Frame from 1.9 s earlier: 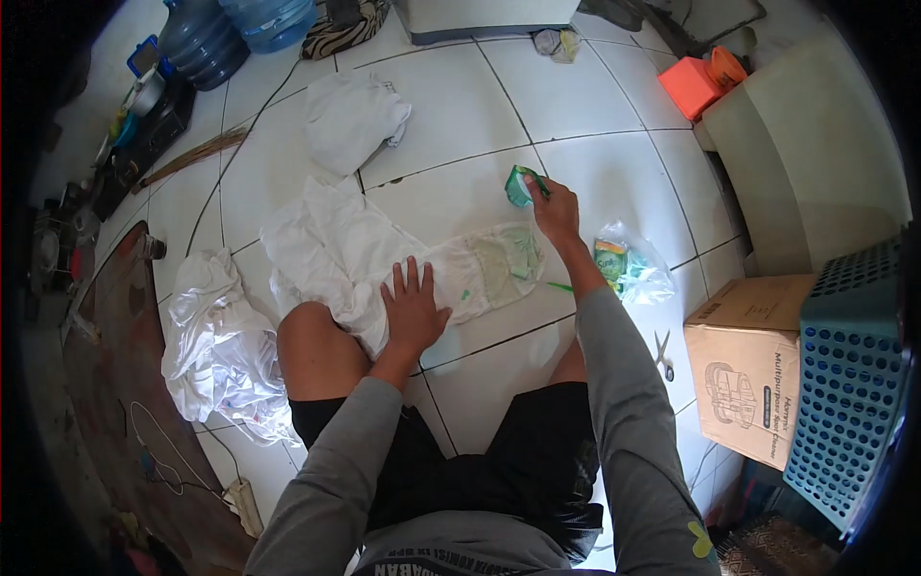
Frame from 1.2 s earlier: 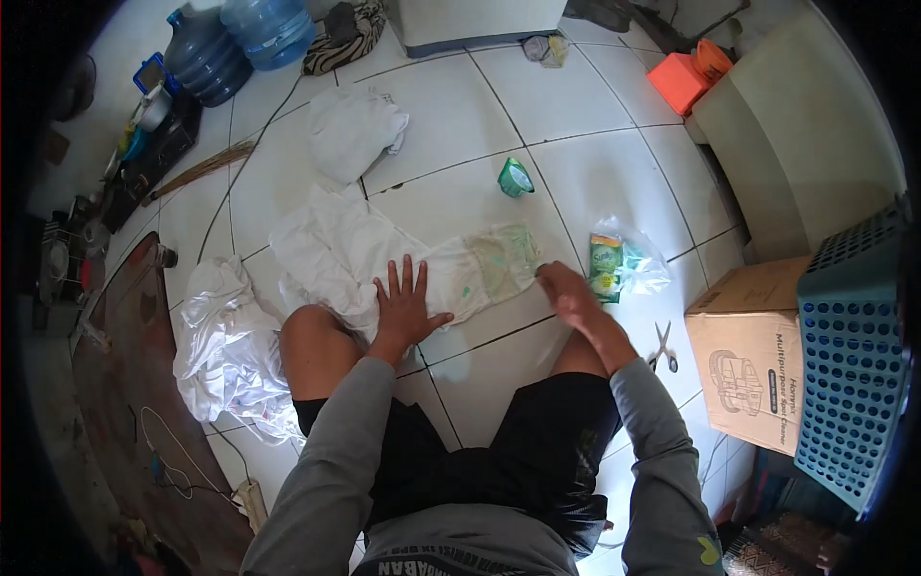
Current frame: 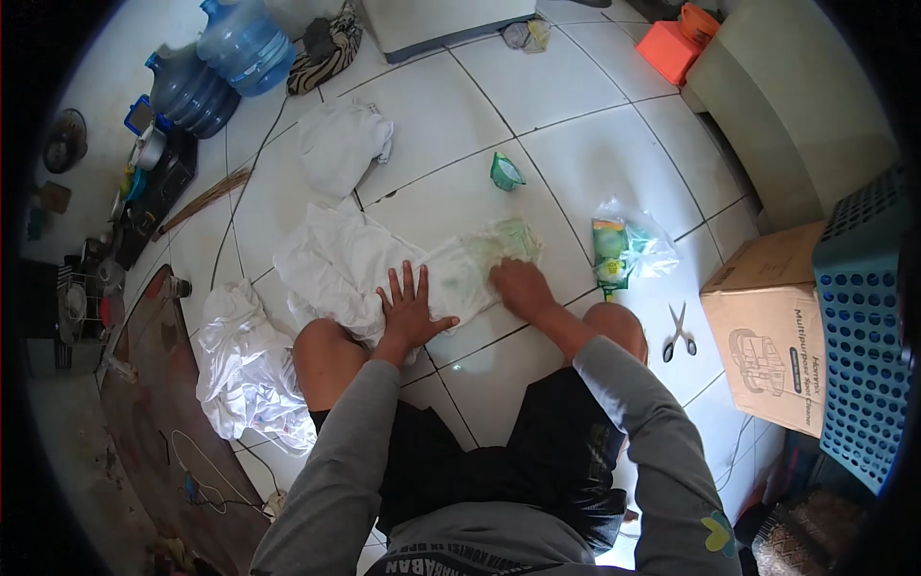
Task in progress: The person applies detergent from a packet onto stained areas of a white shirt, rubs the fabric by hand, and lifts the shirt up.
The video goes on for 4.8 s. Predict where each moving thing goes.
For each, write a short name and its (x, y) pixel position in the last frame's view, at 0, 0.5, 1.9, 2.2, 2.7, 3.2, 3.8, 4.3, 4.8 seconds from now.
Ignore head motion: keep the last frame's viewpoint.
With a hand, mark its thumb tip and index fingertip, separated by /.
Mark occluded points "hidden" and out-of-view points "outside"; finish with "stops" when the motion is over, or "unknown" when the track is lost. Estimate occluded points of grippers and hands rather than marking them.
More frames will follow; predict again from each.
white long-sleeved shirt: (371, 269) (371, 269) (371, 269) (371, 269) (371, 269) (370, 269) (315, 247) (279, 227) (246, 42)
green toothbrush: hidden hidden (547, 232) (544, 236) (539, 243) (589, 259) stops
right hand: (495, 282)/(498, 281) (484, 279)/(489, 279) (543, 238)/(545, 242) (510, 247)/(513, 250) (533, 256)/(534, 255) (600, 265)/(599, 258) (474, 364)/(469, 325) (435, 166)/(444, 99) unknown

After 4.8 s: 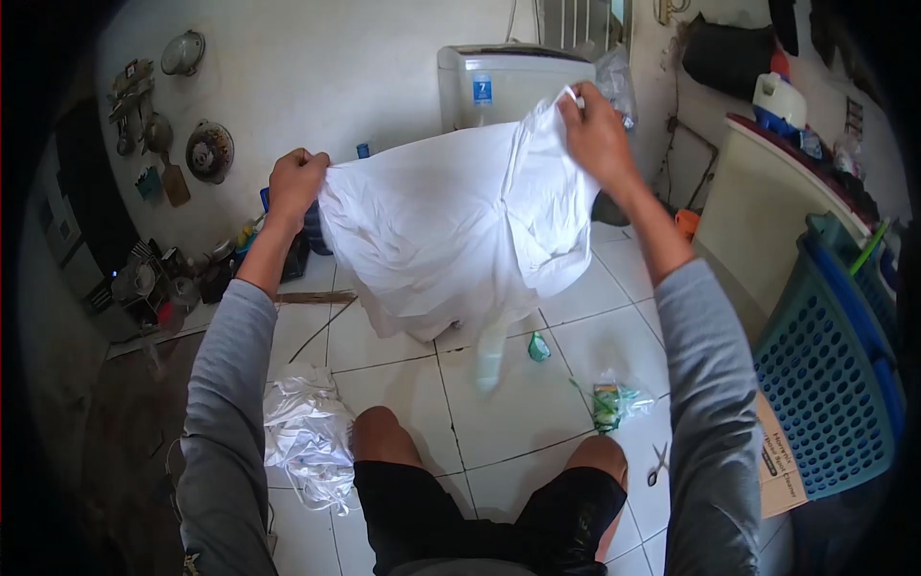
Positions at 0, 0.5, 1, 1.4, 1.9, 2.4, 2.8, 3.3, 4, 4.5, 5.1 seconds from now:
white long-sleeved shirt: (458, 230) (554, 178) (541, 237) (530, 222) (500, 200) (449, 247) (455, 250) (486, 271) (473, 381) (469, 414) (455, 414)
left hand: (320, 157)/(315, 173) (505, 133)/(506, 128) (531, 106)/(528, 111) (515, 126)/(507, 104) (517, 26)/(524, 32) (398, 98)/(403, 86) (346, 190)/(344, 186) (360, 223)/(362, 222) (341, 357)/(347, 354) (389, 406)/(376, 391) (467, 496)/(464, 496)
right hand: (569, 96)/(573, 95) outside (619, 47)/(643, 63) (598, 68)/(601, 95) (583, 249)/(560, 217) (580, 216)/(578, 219) (585, 203)/(586, 202) (632, 250)/(633, 238) (568, 427)/(570, 426) (587, 418)/(601, 427) (591, 413)/(601, 412)

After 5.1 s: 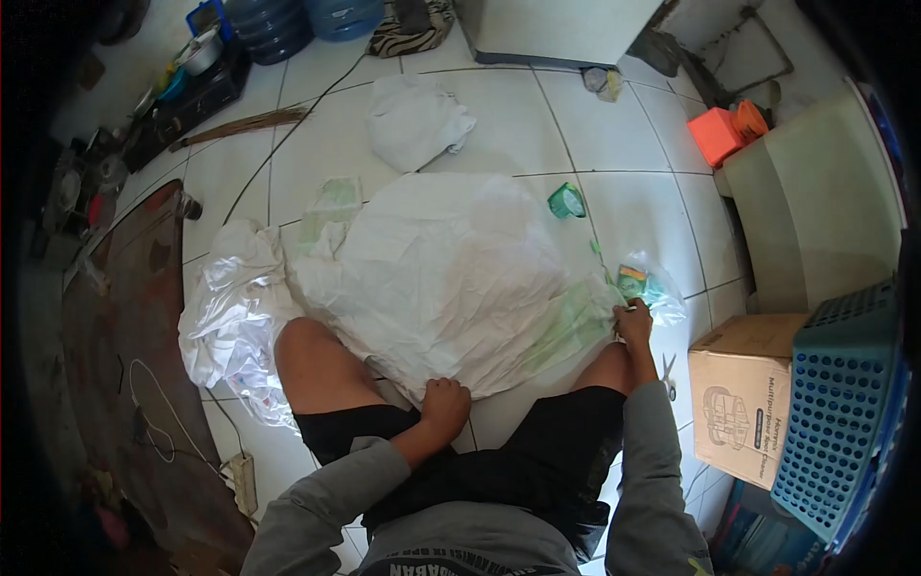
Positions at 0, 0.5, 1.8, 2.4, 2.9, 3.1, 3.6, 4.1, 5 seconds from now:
white long-sleeved shirt: (446, 285) (430, 278) (386, 260) (456, 273) (458, 288) (456, 301) (475, 271) (474, 260) (455, 286)
left hand: (460, 402)/(456, 399) (438, 400)/(431, 401) (316, 276)/(308, 271) (368, 332)/(347, 303) (349, 332)/(340, 298) (354, 360)/(346, 321) (400, 205)/(382, 203) (400, 293)/(413, 279) (415, 290)/(380, 272)
right hand: (615, 307)/(624, 305) (643, 231)/(639, 230) (360, 147)/(355, 139) (464, 356)/(456, 324) (459, 399)/(436, 386) (472, 412)/(445, 402) (524, 272)/(517, 265) (503, 328)/(497, 304) (511, 301)/(503, 284)

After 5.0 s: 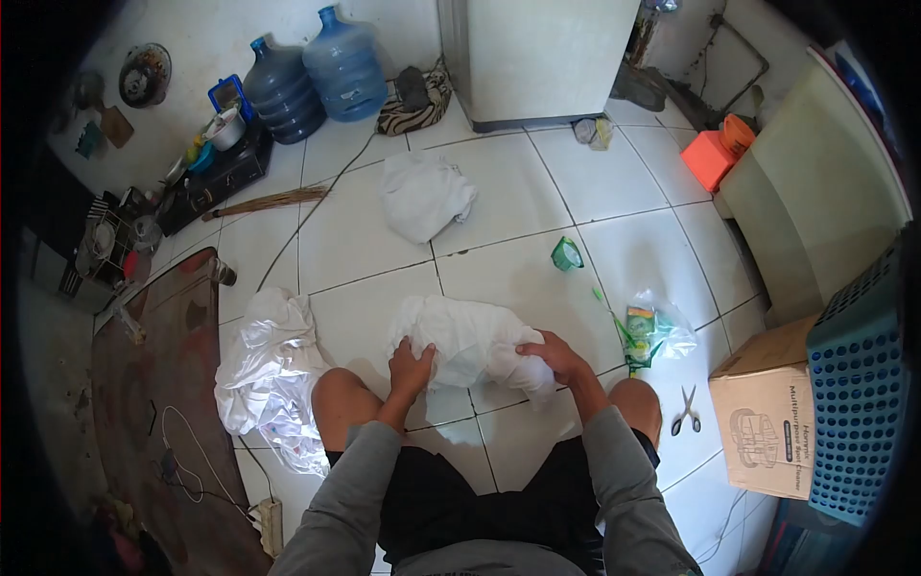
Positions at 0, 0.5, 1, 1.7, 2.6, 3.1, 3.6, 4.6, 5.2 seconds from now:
white long-sleeved shirt: (468, 343) (472, 357) (435, 218) (426, 197) stops
white short-sleeved shirt: (271, 334) (271, 334) (271, 334) (271, 334) (151, 256) (311, 291) (339, 208) (399, 334) (395, 323)
left hand: (432, 349)/(401, 335) (409, 325)/(461, 322) (373, 301)/(406, 302) (321, 315)/(308, 306) unknown
right hand: (517, 351)/(512, 337) (497, 338)/(503, 317) (459, 193)/(449, 198) (441, 237)/(448, 236) (355, 403)/(342, 320) (458, 487)/(429, 442) (778, 161)/(710, 207) (523, 323)/(523, 325) (528, 365)/(535, 363)

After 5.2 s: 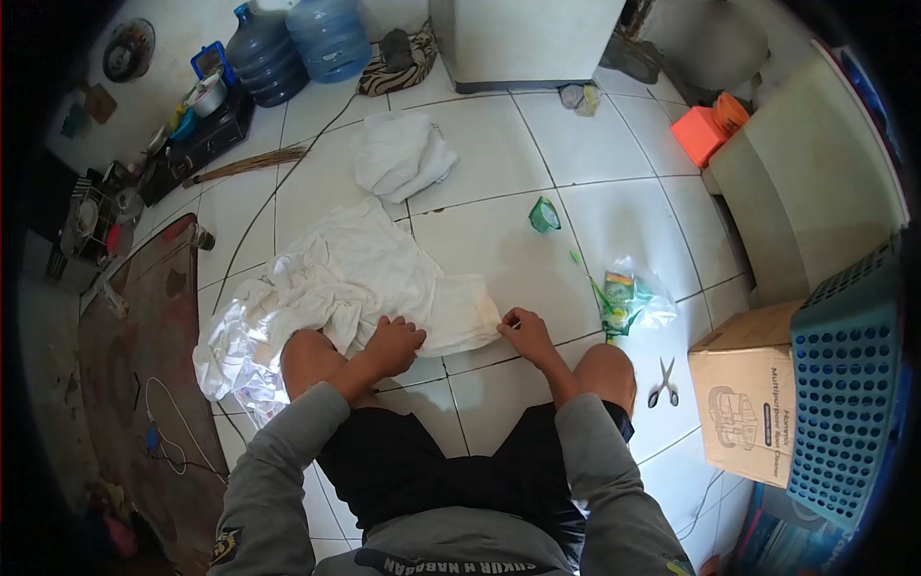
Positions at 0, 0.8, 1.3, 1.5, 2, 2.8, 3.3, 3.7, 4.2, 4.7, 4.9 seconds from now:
small green detergent pouch: (544, 216) (544, 216) (544, 216) (544, 216) (540, 224) (504, 348) (499, 342) (500, 340) (499, 335) (496, 327) (499, 335)
left hand: (409, 354)/(414, 344) (468, 308)/(468, 295) (478, 306)/(484, 287) (477, 311)/(478, 276) (485, 321)/(465, 287) (507, 368)/(502, 353) (499, 349)/(498, 346) (495, 344)/(497, 343) (493, 333)/(496, 338) (490, 324)/(493, 332) (493, 335)/(496, 343)
right hand: (500, 326)/(507, 324) (487, 355)/(490, 362) (487, 333)/(500, 312) (482, 342)/(496, 306) (544, 225)/(551, 222) (503, 356)/(508, 354) (498, 344)/(501, 343) (494, 337)/(497, 337) (493, 328)/(495, 331) (489, 315)/(497, 322) (491, 323)/(499, 330)

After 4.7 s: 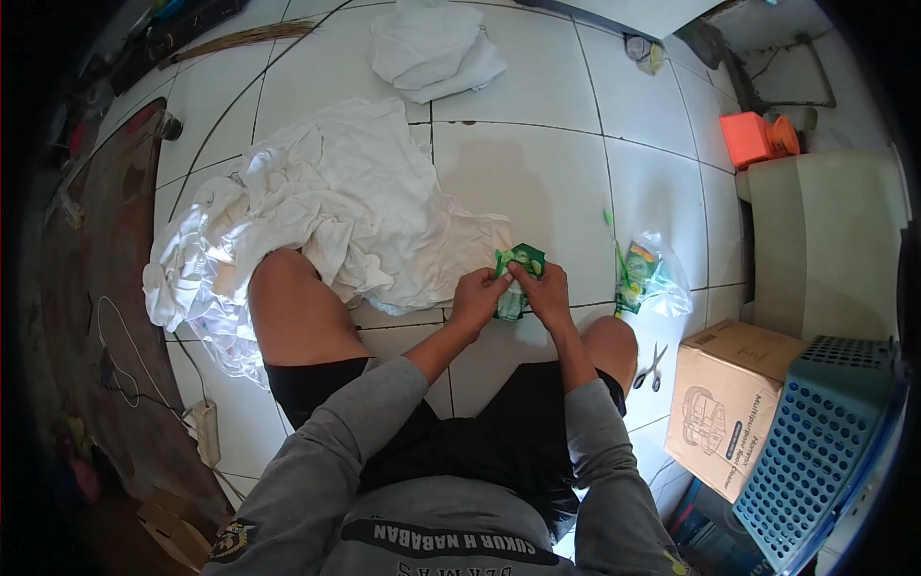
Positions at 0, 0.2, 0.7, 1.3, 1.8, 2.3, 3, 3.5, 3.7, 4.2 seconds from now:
small green detergent pouch: (517, 279) (516, 288) (506, 297) (514, 294) (547, 186) (548, 169) stops
green toothbrush: (617, 249) (617, 249) (617, 249) (617, 249) (617, 249) (590, 256) (542, 269) (533, 258) (536, 260) (544, 253)
left hand: (510, 275)/(509, 283) (510, 286)/(509, 295) (494, 293)/(490, 304) (479, 285)/(471, 259) (467, 276)/(455, 235) (467, 278)/(457, 235) (471, 278)/(458, 236) (476, 284)/(474, 241) stops
right hand: (512, 264)/(517, 272) (511, 274)/(515, 281) (499, 283)/(507, 286) (509, 278)/(516, 281) (552, 185)/(551, 181) (580, 193)/(593, 170) (547, 265)/(547, 262) (541, 269)/(537, 262) (542, 274)/(539, 270) (549, 258)/(550, 258)

